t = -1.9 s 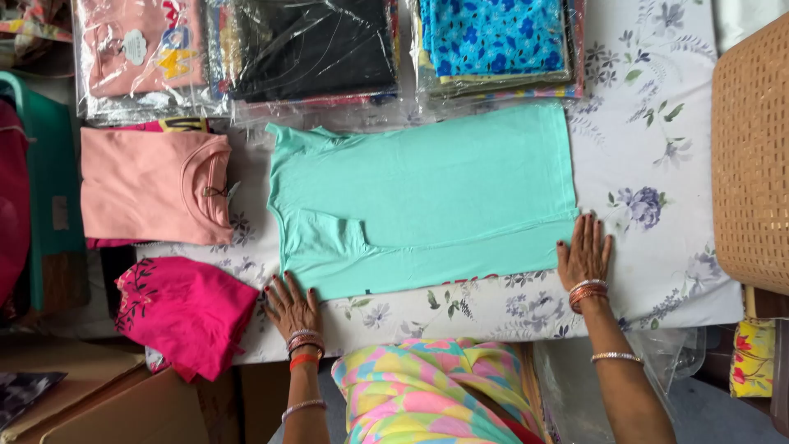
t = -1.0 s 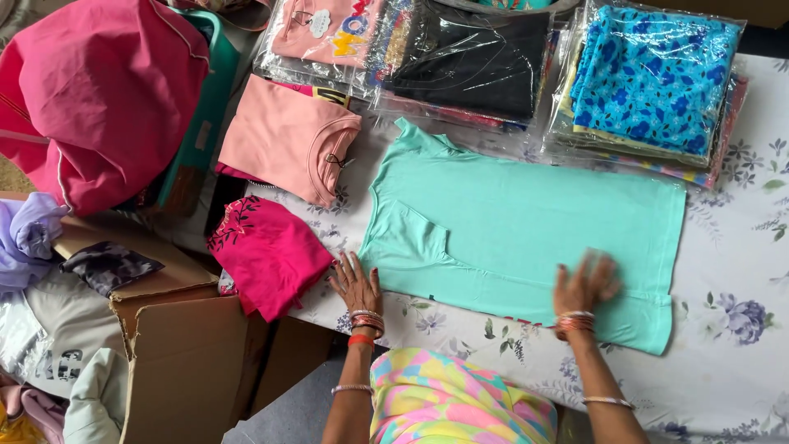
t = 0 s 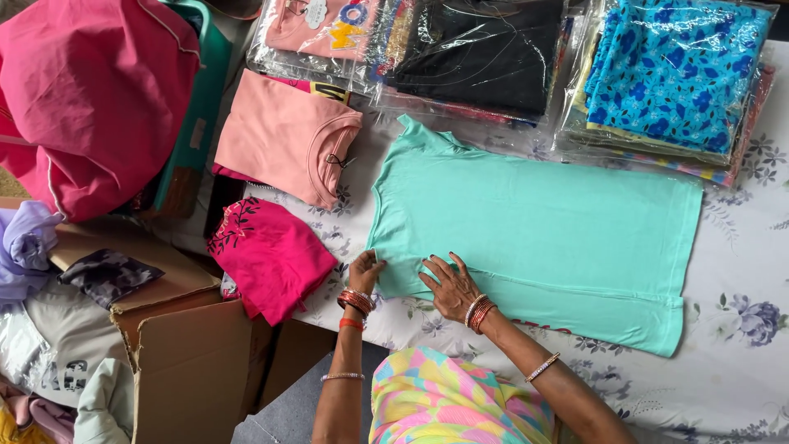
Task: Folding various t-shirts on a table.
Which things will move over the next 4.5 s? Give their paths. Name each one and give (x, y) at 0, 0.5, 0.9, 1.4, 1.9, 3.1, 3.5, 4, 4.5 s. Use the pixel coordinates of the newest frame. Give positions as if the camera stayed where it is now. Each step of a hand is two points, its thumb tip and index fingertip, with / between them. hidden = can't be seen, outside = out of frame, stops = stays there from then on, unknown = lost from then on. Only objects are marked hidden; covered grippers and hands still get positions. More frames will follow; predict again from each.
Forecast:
mint green printed t-shirt: (530, 239) (532, 238) (533, 231) (533, 231) (518, 232) (522, 251) (520, 252) (532, 259) (513, 256)
left hand: (385, 259)/(383, 254) (379, 246)/(371, 232) (413, 268)/(401, 239) (422, 222)/(413, 200) (425, 146)/(431, 129) (416, 202)/(430, 197) (410, 226)/(428, 215) (397, 204)/(392, 194) (384, 170)/(380, 162)
right hand: (438, 294)/(422, 275) (417, 307)/(412, 273) (448, 304)/(443, 270) (664, 254)/(691, 235) (647, 182)/(637, 165) (670, 256)/(662, 246) (664, 267)/(654, 258) (669, 285)/(648, 269) (644, 264)/(638, 249)

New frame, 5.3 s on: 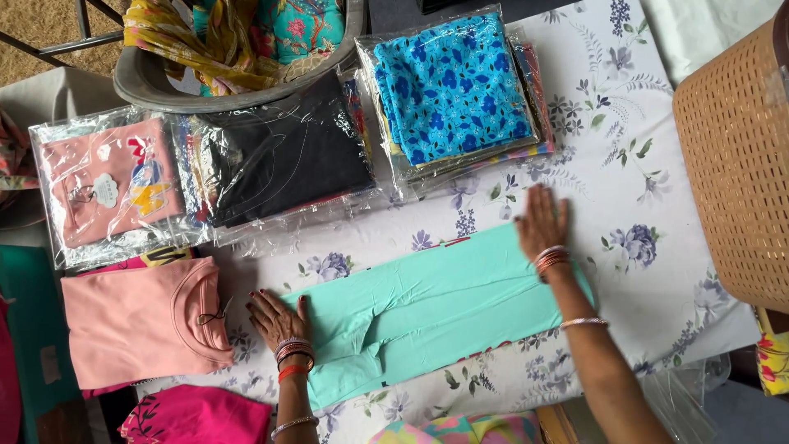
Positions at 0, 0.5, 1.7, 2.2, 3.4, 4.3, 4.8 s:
left hand: (302, 296)/(259, 289) (307, 295)/(266, 286) (322, 314)/(288, 301) (322, 314)/(289, 301) (321, 314)/(288, 302) (313, 309)/(301, 291) (302, 300)/(302, 299)
right hand: (514, 216)/(531, 186) (543, 203)/(549, 180) (548, 223)/(560, 219) (539, 234)/(557, 220) (542, 230)/(558, 223) (547, 214)/(557, 214) (552, 215)/(565, 211)

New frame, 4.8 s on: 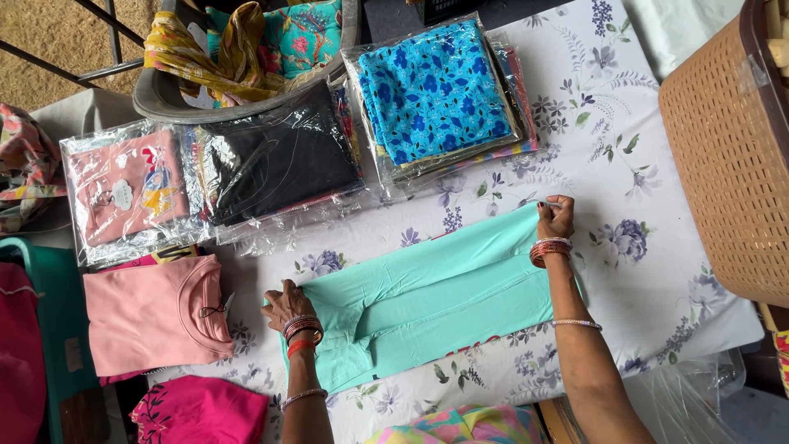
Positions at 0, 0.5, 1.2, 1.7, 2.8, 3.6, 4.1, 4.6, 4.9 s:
mint green printed t-shirt: (425, 298) (416, 299) (416, 300) (424, 304) (429, 306) (424, 317) (427, 301) stops
left hand: (296, 290)/(297, 289) (376, 302)/(366, 286) (377, 294)/(379, 287) (419, 295)/(410, 262) (292, 373)/(293, 338) (297, 344)/(280, 327) (320, 334)/(305, 312) (343, 329)/(320, 303) (364, 328)/(341, 296)
right hand: (540, 205)/(552, 200) (515, 261)/(528, 233) (547, 250)/(540, 247) (446, 290)/(445, 253) (375, 343)/(350, 344) (347, 311)/(355, 292) (326, 343)/(320, 313) (344, 333)/(345, 299) (380, 315)/(381, 280)

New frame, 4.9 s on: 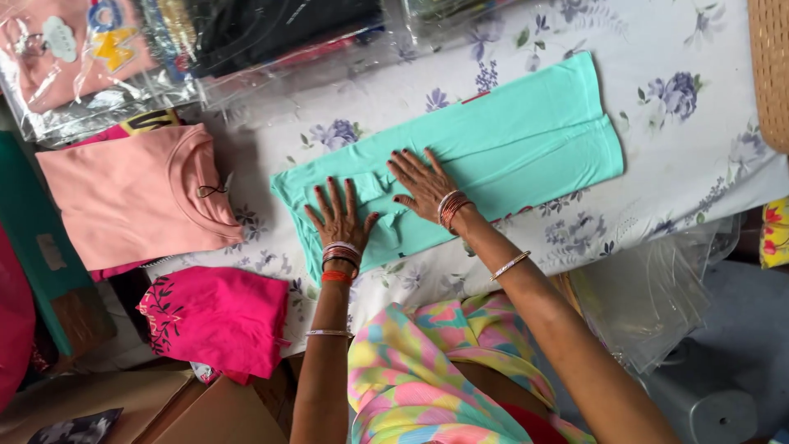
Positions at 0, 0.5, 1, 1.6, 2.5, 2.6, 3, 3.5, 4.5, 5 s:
mint green printed t-shirt: (454, 170) (454, 170) (454, 170) (454, 170) (438, 184) (438, 186) (399, 204) (374, 205) (362, 209) (388, 199)
left hand: (378, 213)/(347, 180) (389, 200)/(350, 175) (390, 201)/(353, 175) (394, 199)/(358, 174) (393, 200)/(388, 178) (403, 196)/(401, 172) (378, 220)/(386, 198) (262, 365)/(272, 324) (325, 282)/(288, 269) (359, 268)/(329, 250)
right hand: (394, 197)/(391, 159) (459, 156)/(462, 116) (567, 91)/(580, 55) (570, 109)/(595, 96) (564, 106)/(569, 106) (564, 105)/(563, 108) (455, 141)/(453, 132) (317, 216)/(318, 192) (433, 217)/(451, 191) (462, 206)/(467, 188)

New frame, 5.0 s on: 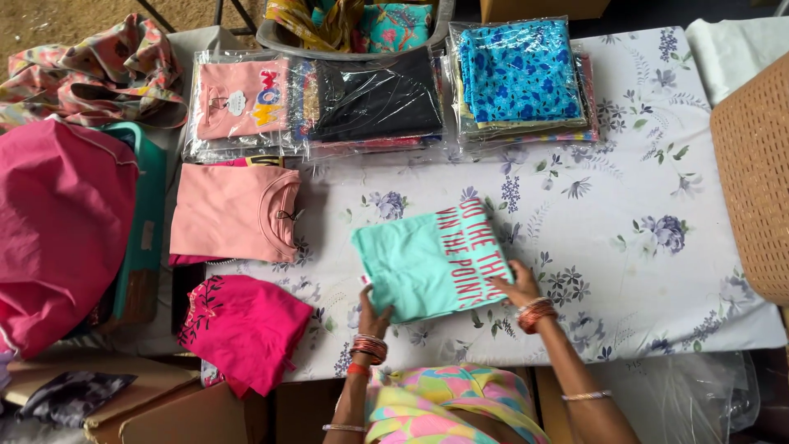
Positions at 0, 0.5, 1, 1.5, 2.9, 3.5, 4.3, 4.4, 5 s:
mint green printed t-shirt: (432, 263) (453, 274) (462, 275) (462, 275) (462, 275) (462, 275) (482, 188) (486, 197) (477, 245)
left hand: (391, 307)/(373, 285) (401, 320)/(388, 286) (473, 272)/(451, 240) (425, 249)/(403, 229) (429, 250)/(407, 224) (412, 245)/(394, 223) (409, 212)/(405, 199) (411, 226)/(412, 216) (414, 288)/(427, 284)
right hand: (492, 278)/(500, 267) (524, 278)/(531, 258) (475, 269)/(470, 239) (499, 221)/(512, 192) (487, 245)/(491, 214) (501, 226)/(520, 200) (550, 185)/(553, 175) (556, 200)/(559, 190) (564, 276)/(548, 278)

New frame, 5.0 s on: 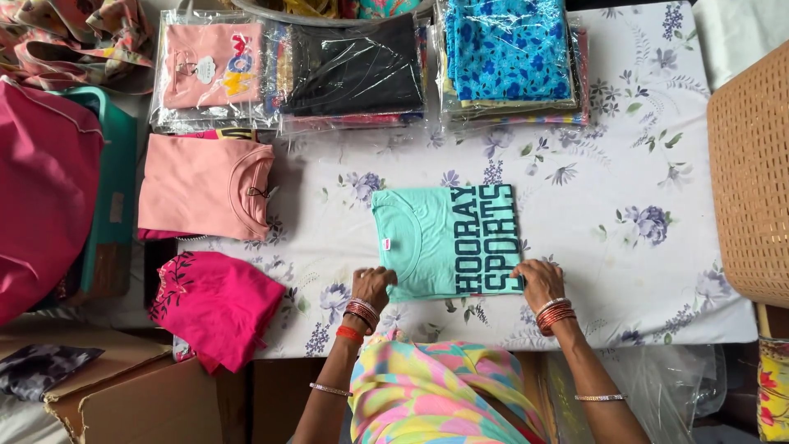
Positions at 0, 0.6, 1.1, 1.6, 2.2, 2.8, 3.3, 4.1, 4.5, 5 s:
mint green printed t-shirt: (448, 242) (448, 250) (448, 250) (448, 250) (448, 250) (448, 250) (454, 254) (447, 259) (460, 258) (465, 255)
left hand: (380, 284)/(392, 280) (421, 301)/(415, 272) (450, 248)/(441, 221) (438, 234)/(414, 200) (413, 304)/(408, 272) (411, 285)/(386, 263) (407, 279)/(382, 274) (406, 285)/(396, 280) (455, 345)/(454, 338) (423, 309)/(415, 316)
right hand: (532, 276)/(516, 277) (491, 275)/(507, 247) (452, 247)/(463, 216) (503, 195)/(521, 171) (492, 257)/(516, 231) (478, 261)/(489, 232) (498, 265)/(516, 241) (499, 260)/(503, 241) (518, 219)/(508, 206) (527, 239)/(537, 221)

